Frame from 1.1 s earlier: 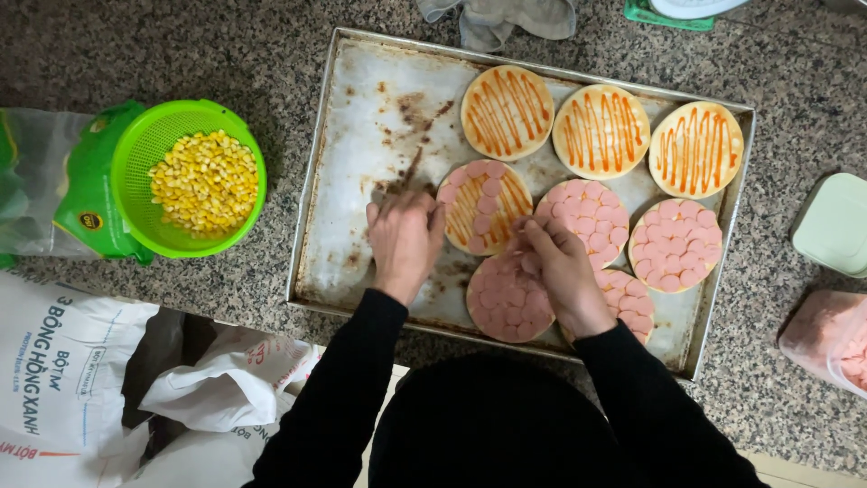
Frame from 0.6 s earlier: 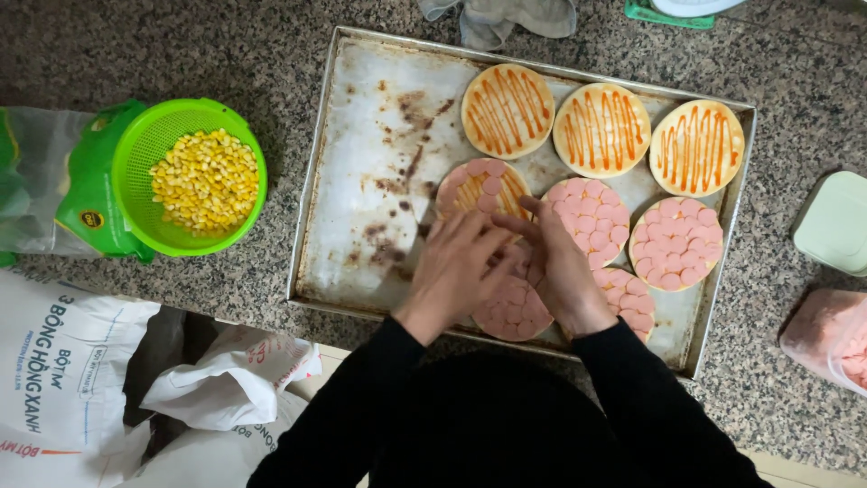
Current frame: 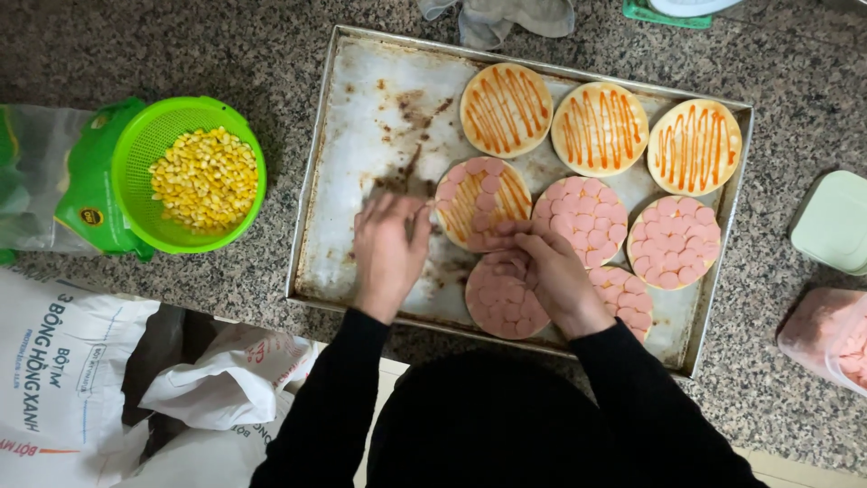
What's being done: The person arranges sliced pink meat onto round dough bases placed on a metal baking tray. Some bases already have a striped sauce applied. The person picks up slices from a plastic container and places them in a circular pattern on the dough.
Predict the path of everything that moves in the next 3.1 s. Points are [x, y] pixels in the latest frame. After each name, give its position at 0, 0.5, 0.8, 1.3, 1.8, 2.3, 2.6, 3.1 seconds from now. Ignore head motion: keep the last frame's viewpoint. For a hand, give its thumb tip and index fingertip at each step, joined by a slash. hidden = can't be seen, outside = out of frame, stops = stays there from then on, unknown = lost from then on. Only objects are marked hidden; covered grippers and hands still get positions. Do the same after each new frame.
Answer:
handful of pink meat slices: [509, 249] [517, 255] [517, 254] [518, 254] [518, 254] [511, 264] [503, 266] [524, 279]
left hand: [422, 212]/[423, 210] [443, 222]/[438, 221] [445, 223]/[438, 224] [447, 231]/[448, 221] [440, 237]/[446, 223] [509, 273]/[498, 267] [494, 253]/[495, 258] [516, 262]/[513, 258]
right hand: [517, 237]/[499, 229] [521, 236]/[506, 230] [521, 236]/[506, 231] [523, 234]/[507, 231] [526, 233]/[508, 232] [523, 222]/[483, 225] [494, 247]/[482, 242] [527, 260]/[518, 253]

